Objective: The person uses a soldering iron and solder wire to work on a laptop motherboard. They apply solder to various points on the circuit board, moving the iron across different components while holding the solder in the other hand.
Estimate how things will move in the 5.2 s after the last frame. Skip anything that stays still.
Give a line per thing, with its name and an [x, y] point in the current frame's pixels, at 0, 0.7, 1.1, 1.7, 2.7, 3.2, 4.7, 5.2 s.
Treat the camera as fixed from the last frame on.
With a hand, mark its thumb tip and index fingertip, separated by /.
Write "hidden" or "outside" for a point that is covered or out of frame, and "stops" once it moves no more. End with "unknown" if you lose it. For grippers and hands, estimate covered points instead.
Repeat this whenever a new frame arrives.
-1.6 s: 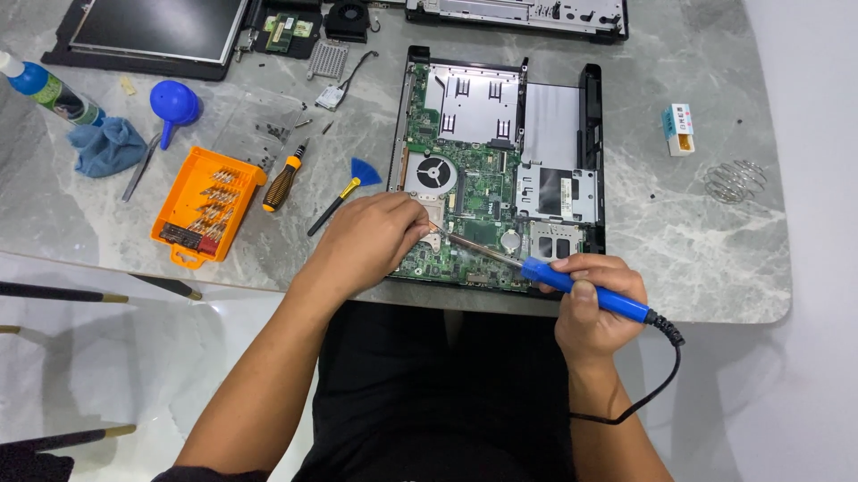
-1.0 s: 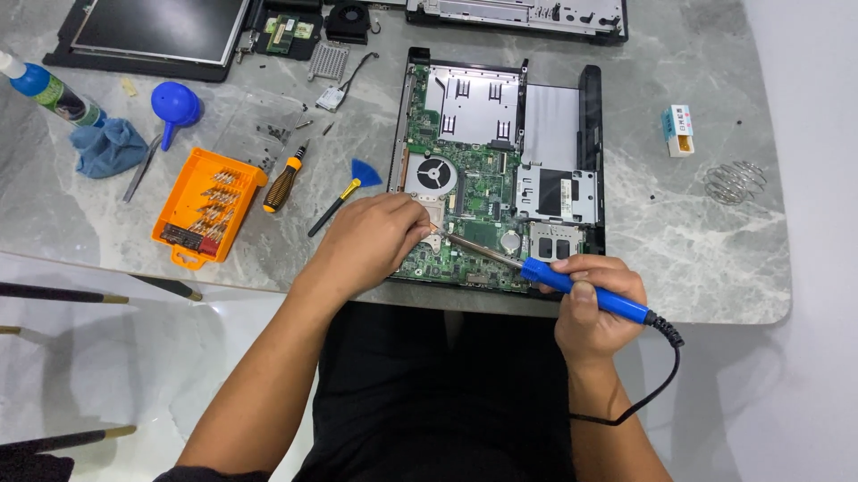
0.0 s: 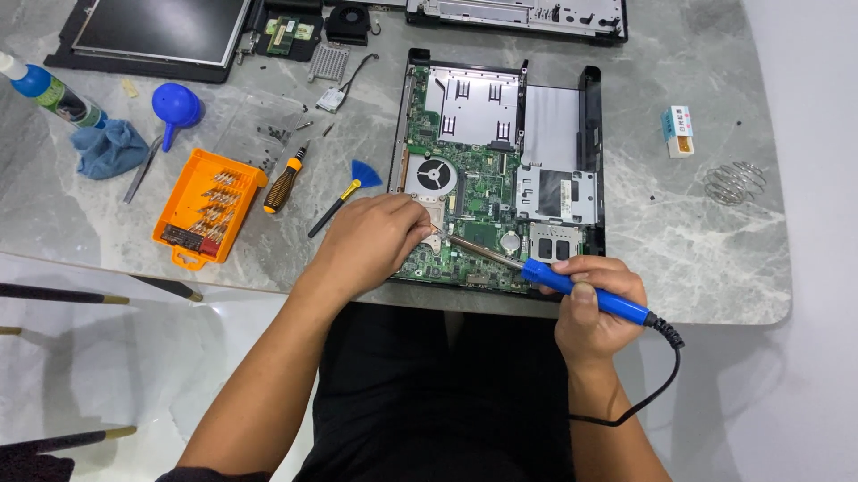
blue-handled soldering iron: [543, 274] [542, 274] [540, 273] [543, 274] [547, 273] [546, 272] [831, 208] [804, 158]
left hand: [424, 231]/[419, 229] [425, 230]/[420, 227] [425, 233]/[422, 228] [426, 231]/[423, 228] [394, 215]/[381, 213] [392, 215]/[379, 216] [369, 217]/[366, 207] [377, 221]/[360, 211]
right hand: [582, 277]/[581, 285] [580, 276]/[580, 286] [581, 275]/[581, 283] [581, 277]/[581, 284] [585, 275]/[585, 282] [584, 274]/[588, 281] outside outside/[845, 156]

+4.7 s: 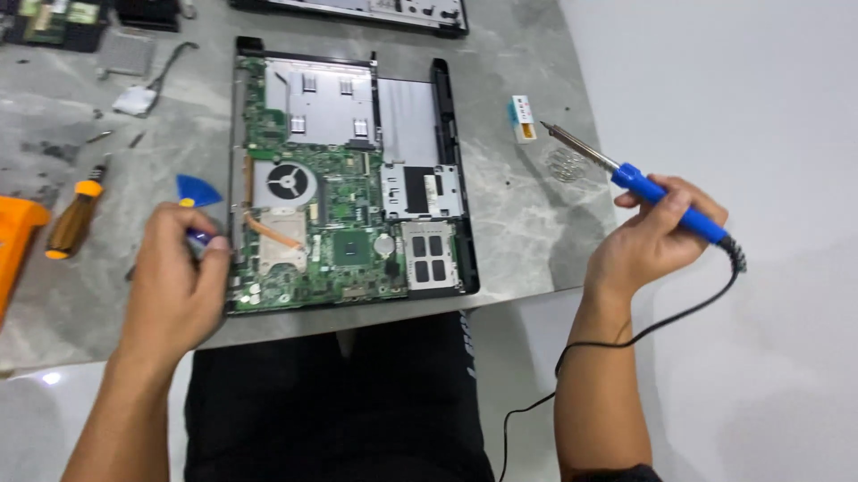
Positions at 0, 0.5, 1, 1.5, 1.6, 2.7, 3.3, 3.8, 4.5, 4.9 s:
blue-handled soldering iron: [635, 182] [613, 141] [602, 133] [601, 131] [601, 131] [555, 200] [440, 252] [429, 260] stops
purple spool of solder wire: [200, 237] [191, 251] [192, 247] [194, 247] [193, 247] [211, 253] [232, 263] stops
left hand: [214, 242]/[207, 231] [227, 245]/[201, 237] [228, 237]/[195, 227] [230, 239]/[196, 228] [230, 238]/[195, 227] [246, 247]/[234, 235] [260, 257]/[256, 235] [264, 256]/[256, 231] stops
right hand: [683, 190]/[672, 189] [647, 130]/[639, 137] [633, 118]/[626, 127] [629, 117]/[621, 127] [628, 116]/[622, 126] [619, 198]/[586, 200] [489, 239]/[480, 246] [473, 250]/[472, 258] stops

